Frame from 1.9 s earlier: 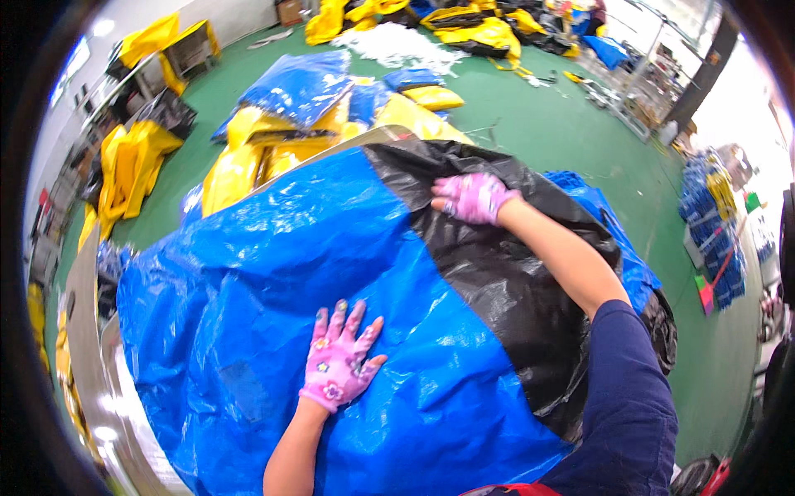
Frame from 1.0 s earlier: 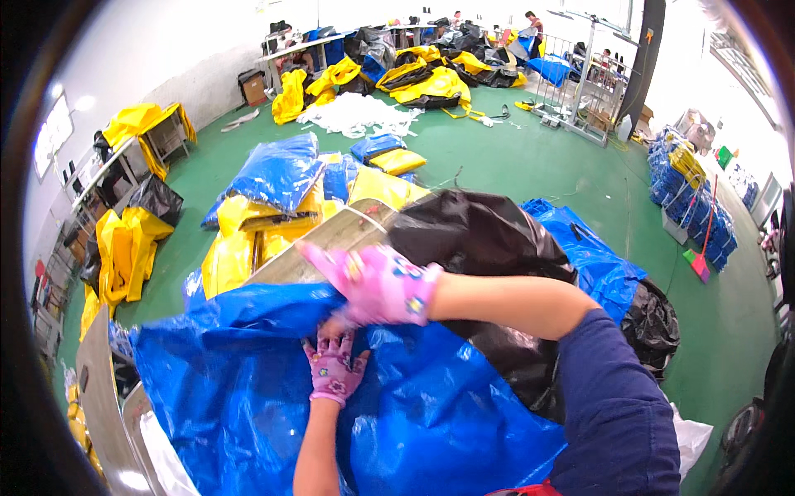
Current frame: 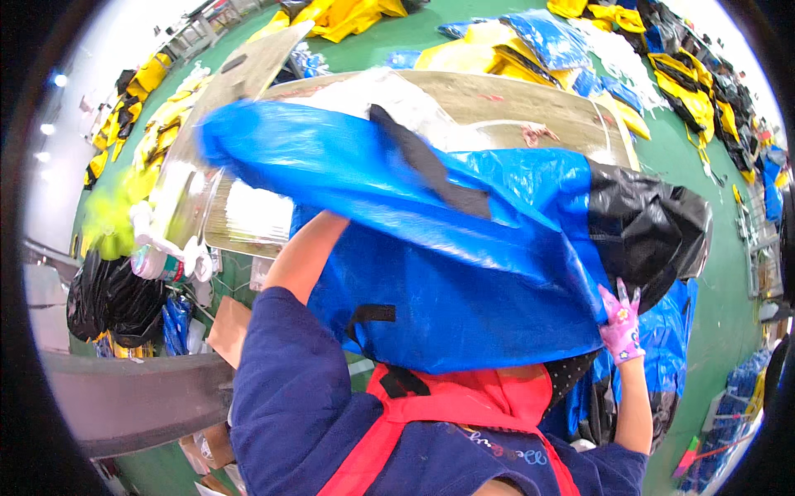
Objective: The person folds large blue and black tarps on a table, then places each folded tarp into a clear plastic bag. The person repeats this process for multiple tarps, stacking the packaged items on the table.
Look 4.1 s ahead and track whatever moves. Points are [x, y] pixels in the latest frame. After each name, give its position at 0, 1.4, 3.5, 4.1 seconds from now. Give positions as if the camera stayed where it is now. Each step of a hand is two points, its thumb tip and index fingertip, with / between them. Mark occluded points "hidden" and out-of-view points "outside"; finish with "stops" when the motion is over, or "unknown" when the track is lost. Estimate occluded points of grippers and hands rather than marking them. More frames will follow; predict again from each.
blue and black tarp: [460, 248] [457, 237] [483, 232] [442, 232]
left hand: [394, 175]/[386, 146] [354, 198]/[339, 158] [304, 267]/[316, 241] [235, 216]/[227, 222]
right hand: [598, 327]/[591, 293] [583, 193]/[595, 177] [583, 201]/[596, 213] [537, 197]/[549, 206]

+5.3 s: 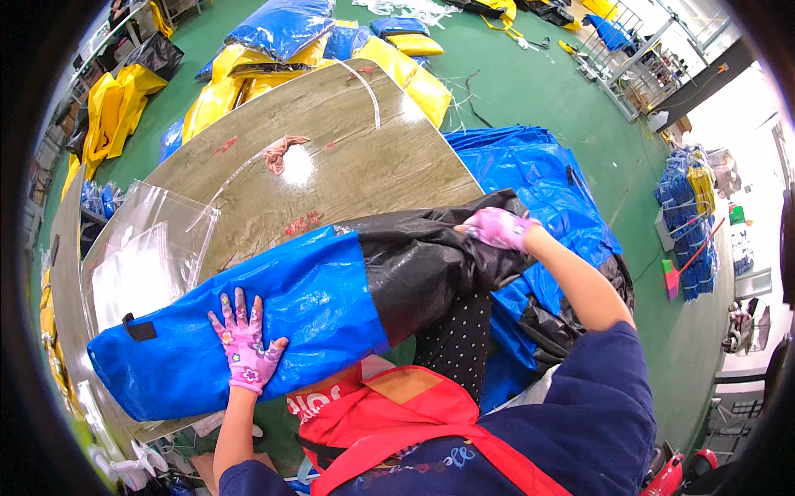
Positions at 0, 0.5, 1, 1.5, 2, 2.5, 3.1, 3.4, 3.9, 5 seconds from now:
blue and black tarp: [317, 304] [308, 306] [300, 297] [250, 342] [231, 342] [224, 350] [233, 342] [212, 353] [297, 293] [325, 348]
left hand: [287, 338]/[255, 297] [396, 287]/[383, 238] [403, 276]/[389, 229] [294, 335]/[272, 291] [206, 376]/[189, 350] [138, 355]/[108, 351] [136, 419]/[147, 410] [136, 437]/[117, 403] [376, 245]/[374, 231] [326, 267]/[314, 231]
right hand: [458, 231]/[465, 233] [447, 262]/[439, 225] [533, 240]/[515, 231] [316, 299]/[301, 270] [273, 361]/[232, 334] [216, 362]/[203, 326] [210, 358]/[200, 325] [217, 356]/[199, 326] [267, 382]/[245, 358] [374, 341]/[347, 339]

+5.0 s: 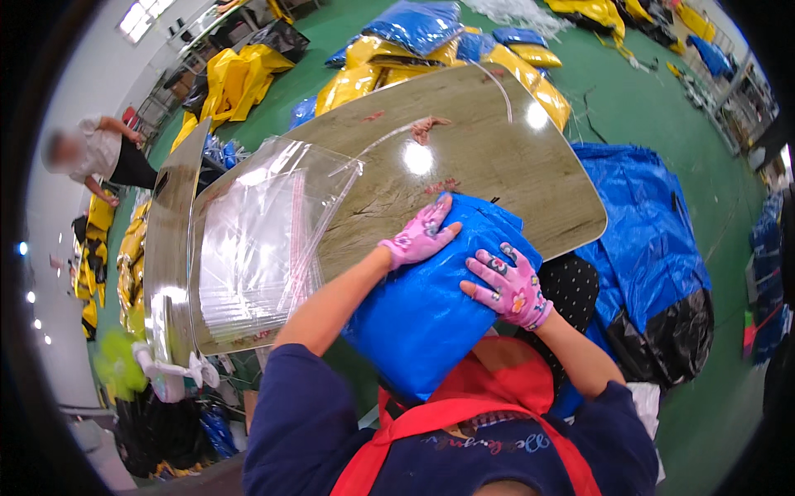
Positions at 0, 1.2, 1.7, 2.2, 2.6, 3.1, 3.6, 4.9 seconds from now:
blue and black tarp: [437, 295] [485, 237] [505, 256] [397, 328] [400, 326] [401, 326] [396, 326] [422, 334]
clear plastic bag: [273, 223] [273, 203] [335, 238] [319, 220] [329, 204] [353, 193] [348, 206] [408, 291]
left hand: [455, 227]/[447, 197] [308, 230]/[305, 221] [362, 254]/[366, 237] [356, 275]/[360, 252] [364, 288]/[349, 255] [365, 287]/[342, 256] [344, 279]/[331, 270] [350, 297]/[357, 293]
right hand: [484, 295]/[463, 285] [536, 256]/[529, 246] [563, 277]/[558, 263] [454, 350]/[448, 335] [419, 209]/[420, 209] [441, 247]/[448, 256] [425, 250]/[433, 238] [485, 297]/[494, 279]

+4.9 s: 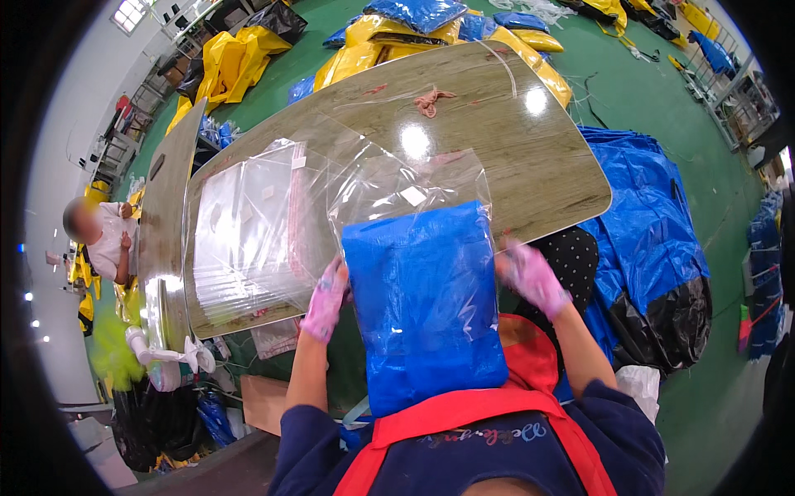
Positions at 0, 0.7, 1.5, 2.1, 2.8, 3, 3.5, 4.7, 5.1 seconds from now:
blue and black tarp: [425, 308] [410, 208] [447, 82] [492, 179] [440, 179] [438, 195] [440, 224] [455, 290] [453, 290]
clear plastic bag: [416, 254] [392, 186] [438, 75] [477, 199] [440, 179] [438, 195] [440, 224] [455, 281] [452, 277]
left hand: [351, 268]/[357, 266] [409, 305]/[396, 284] [440, 191]/[428, 169] [487, 209]/[490, 161] [281, 214]/[314, 182] [231, 234]/[285, 190] [205, 156]/[252, 157] [439, 178]/[425, 151] [385, 185]/[391, 189]
right hand: [490, 270]/[498, 253] [506, 287]/[512, 241] [580, 189]/[599, 169] [604, 230]/[676, 180] [576, 195]/[563, 169] [599, 197]/[587, 176] [684, 174]/[672, 146] [437, 225]/[455, 188] [416, 187]/[413, 175]

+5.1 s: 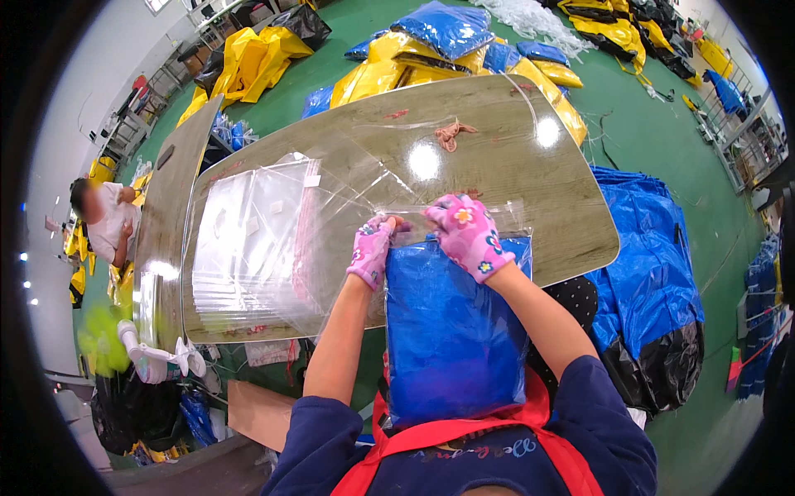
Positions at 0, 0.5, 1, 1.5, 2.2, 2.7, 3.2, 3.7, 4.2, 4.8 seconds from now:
blue and black tarp: [456, 329] [464, 328] [461, 314] [461, 317] [468, 338] [472, 341] outside [509, 24] stops
clear plastic bag: [456, 316] [465, 318] [461, 314] [461, 317] [468, 338] [472, 341] outside [509, 24] stops
blue and black tarp: [646, 273] [646, 273] [646, 273] [646, 273] [646, 273] [646, 273] [646, 273] [663, 247] [489, 262] [447, 254]
left hand: [399, 219]/[404, 223] [388, 212]/[405, 210] [352, 213]/[375, 211] [319, 262]/[344, 257] [505, 311]/[470, 270] [445, 326]/[434, 287] [409, 120]/[409, 95] [533, 220]/[534, 211] [305, 105]/[346, 128] [229, 272]/[217, 266]
right hand: [431, 227]/[429, 214] [433, 158]/[437, 156] [540, 187]/[526, 189] [565, 284]/[552, 262] [556, 315]/[546, 292] [494, 324]/[517, 277] [595, 260]/[608, 253] [723, 203]/[723, 204] [403, 474]/[390, 468] [553, 229]/[556, 220]

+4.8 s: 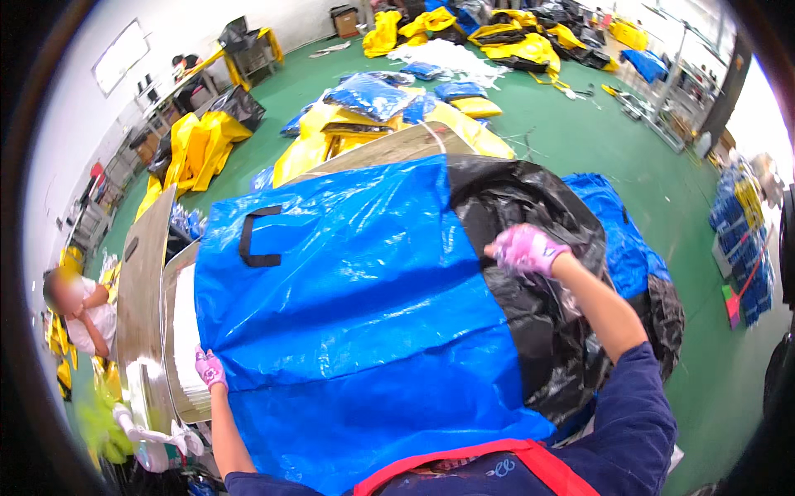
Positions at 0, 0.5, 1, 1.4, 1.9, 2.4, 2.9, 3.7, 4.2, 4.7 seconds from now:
blue and black tarp: [410, 298] [372, 270] [398, 327] [365, 347] [425, 332] [441, 305] [466, 313] [467, 264] [431, 299] [433, 295]
left hand: [212, 343]/[200, 338] [414, 349]/[414, 308] [381, 302]/[363, 266] [354, 326]/[337, 294] [266, 345]/[253, 307] [407, 282]/[398, 263] [485, 228]/[464, 219] [445, 188]/[442, 156] [430, 316]/[431, 274] [475, 281]/[479, 244]
right hand: [494, 250]/[497, 242] [426, 113]/[429, 102] [534, 384]/[516, 350] [526, 398]/[497, 386] [508, 412]/[490, 381] [610, 229]/[592, 223] [572, 196]/[576, 203] [585, 151]/[590, 136] [538, 319]/[527, 293] [525, 371]/[522, 323]

